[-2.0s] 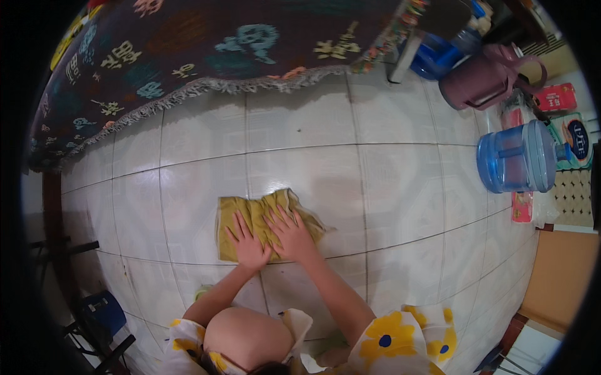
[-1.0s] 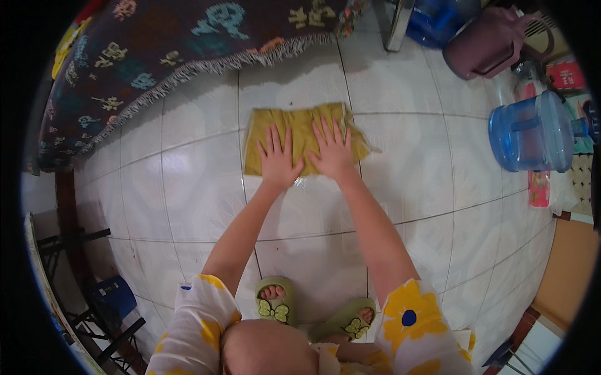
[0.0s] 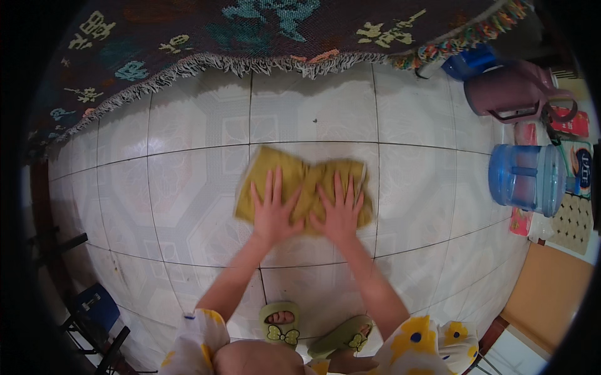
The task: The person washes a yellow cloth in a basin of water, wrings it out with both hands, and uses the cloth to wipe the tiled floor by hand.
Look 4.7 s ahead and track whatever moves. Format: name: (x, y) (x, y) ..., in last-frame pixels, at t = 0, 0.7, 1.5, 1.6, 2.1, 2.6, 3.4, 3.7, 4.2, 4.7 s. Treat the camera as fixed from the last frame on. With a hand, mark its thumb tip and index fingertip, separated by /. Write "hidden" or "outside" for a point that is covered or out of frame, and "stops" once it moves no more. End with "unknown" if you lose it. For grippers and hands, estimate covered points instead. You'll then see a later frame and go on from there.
yellow cloth: (303, 192) (310, 108) (304, 219) (312, 187) (323, 177) (329, 240) (366, 151) (372, 180) (383, 222) (400, 189)
left hand: (303, 220)/(302, 184) (309, 120)/(298, 88) (308, 247)/(298, 217) (316, 215)/(305, 184) (325, 209)/(321, 175) (329, 270)/(336, 241) (369, 172)/(360, 137) (369, 204)/(362, 173) (377, 243)/(369, 215) (394, 209)/(397, 180)
right hand: (313, 213)/(320, 185) (319, 114)/(332, 87) (311, 242)/(317, 214) (320, 209)/(323, 178) (331, 201)/(341, 170) (335, 263)/(350, 241) (367, 165)/(378, 133) (372, 196)/(381, 166) (387, 241)/(399, 218) (399, 211)/(417, 186)

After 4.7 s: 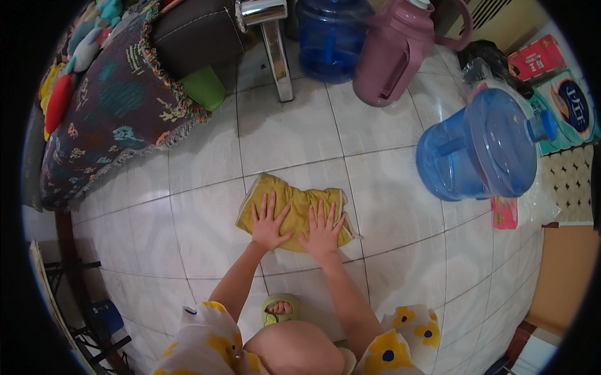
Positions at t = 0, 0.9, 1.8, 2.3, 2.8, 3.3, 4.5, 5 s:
yellow cloth: (295, 213) (294, 131) (310, 248) (328, 176) (345, 132) (342, 224) (373, 126) (325, 207)
left hand: (293, 232)/(288, 204) (297, 146)/(291, 122) (313, 272)/(304, 244) (336, 198)/(327, 172) (348, 151)/(342, 125) (339, 250)/(338, 223) (375, 143)/(374, 117) (325, 233)/(317, 204)
right hand: (301, 234)/(312, 207) (299, 146)/(308, 119) (316, 274)/(325, 246) (338, 194)/(343, 163) (346, 145)/(357, 122) (340, 248)/(355, 220) (374, 136)/(388, 116) (324, 230)/(336, 202)

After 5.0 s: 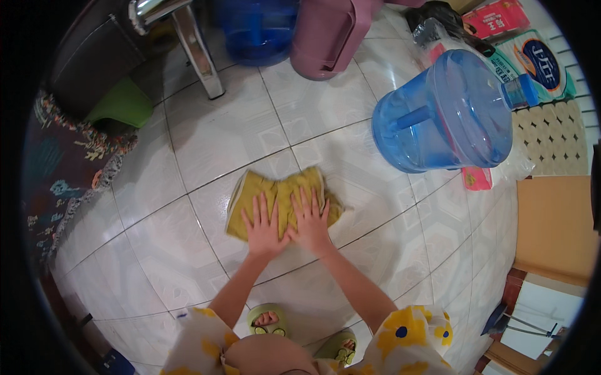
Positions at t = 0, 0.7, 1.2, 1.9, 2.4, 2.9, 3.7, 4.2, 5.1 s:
yellow cloth: (283, 203) (238, 198) (220, 121) (252, 187) (312, 223) (311, 223) (225, 269) (303, 242) (409, 181)
left hand: (288, 230)/(273, 202) (243, 217)/(215, 190) (224, 134)/(200, 110) (263, 206)/(231, 186) (319, 241)/(291, 219) (321, 239)/(299, 219) (239, 284)/(219, 272) (325, 263)/(301, 244) (418, 201)/(411, 171)
right hand: (287, 227)/(293, 195) (247, 215)/(251, 178) (226, 130)/(238, 101) (267, 200)/(263, 170) (328, 238)/(328, 211) (325, 237)/(325, 211) (241, 281)/(228, 260) (325, 247)/(312, 231) (411, 192)/(423, 171)

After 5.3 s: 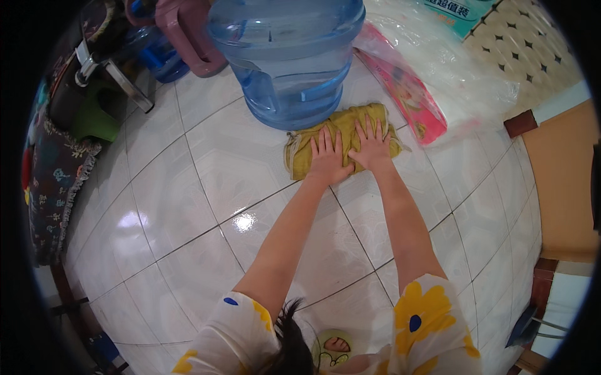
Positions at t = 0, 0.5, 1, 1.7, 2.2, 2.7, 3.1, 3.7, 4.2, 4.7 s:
yellow cloth: (342, 142) (300, 186) (261, 219) (217, 122) (221, 134) (294, 249) (318, 254) (335, 182) (347, 188) (347, 172)
left hand: (351, 166)/(334, 132) (307, 220)/(295, 184) (273, 250)/(252, 221) (227, 139)/(211, 117) (234, 156)/(215, 130) (301, 287)/(287, 252) (319, 277)/(312, 253) (365, 195)/(330, 182) (361, 205)/(333, 184) (359, 192)/(336, 167)
right hand: (350, 151)/(355, 121) (307, 206)/(313, 178) (273, 238)/(269, 213) (226, 127)/(224, 106) (231, 143)/(230, 120) (304, 272)/(311, 247) (324, 276)/(336, 257) (353, 189)/(334, 164) (364, 203)/(357, 178) (358, 185)/(360, 155)

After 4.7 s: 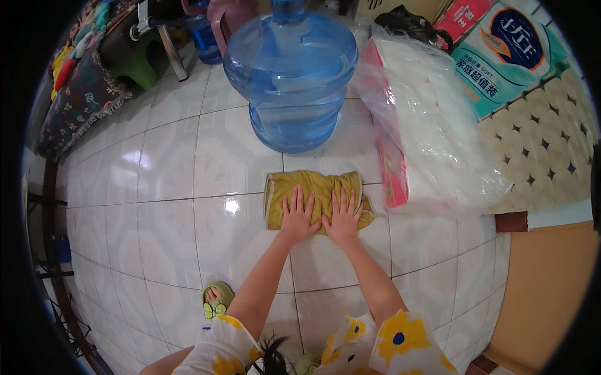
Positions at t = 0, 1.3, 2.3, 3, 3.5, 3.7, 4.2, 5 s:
yellow cloth: (317, 202) (324, 253) (340, 181) (333, 252) (344, 207) (340, 213) (332, 245) (202, 270)
left hand: (320, 222)/(310, 193) (322, 281)/(320, 254) (342, 202)/(340, 172) (331, 281)/(328, 252) (345, 234)/(344, 202) (343, 241)/(341, 210) (325, 275)/(334, 247) (206, 299)/(199, 275)
right hand: (322, 216)/(334, 192) (328, 276)/(337, 255) (343, 194)/(357, 170) (336, 271)/(345, 245) (347, 225)/(358, 199) (347, 233)/(356, 205) (330, 266)/(348, 244) (213, 294)/(208, 266)

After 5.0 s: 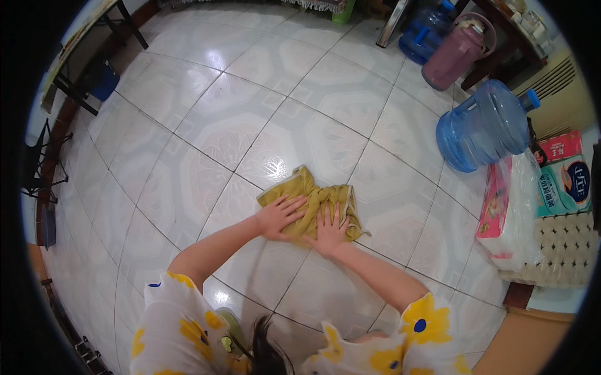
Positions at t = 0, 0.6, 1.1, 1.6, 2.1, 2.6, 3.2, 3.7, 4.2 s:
yellow cloth: (312, 208) (320, 146) (259, 229) (257, 222) (277, 160) (265, 215) (264, 187) (263, 125) (238, 126)
left hand: (293, 239)/(305, 210) (309, 163)/(318, 134) (247, 257)/(244, 222) (250, 249)/(253, 211) (274, 180)/(277, 147) (259, 245)/(262, 214) (258, 213)/(258, 185) (253, 142)/(263, 118) (225, 140)/(236, 120)
right hand: (303, 237)/(319, 207) (311, 163)/(332, 149) (252, 254)/(267, 233) (255, 246)/(269, 220) (276, 176)/(295, 153) (266, 240)/(278, 214) (259, 208)/(276, 180) (251, 136)/(280, 120) (228, 140)/(250, 125)

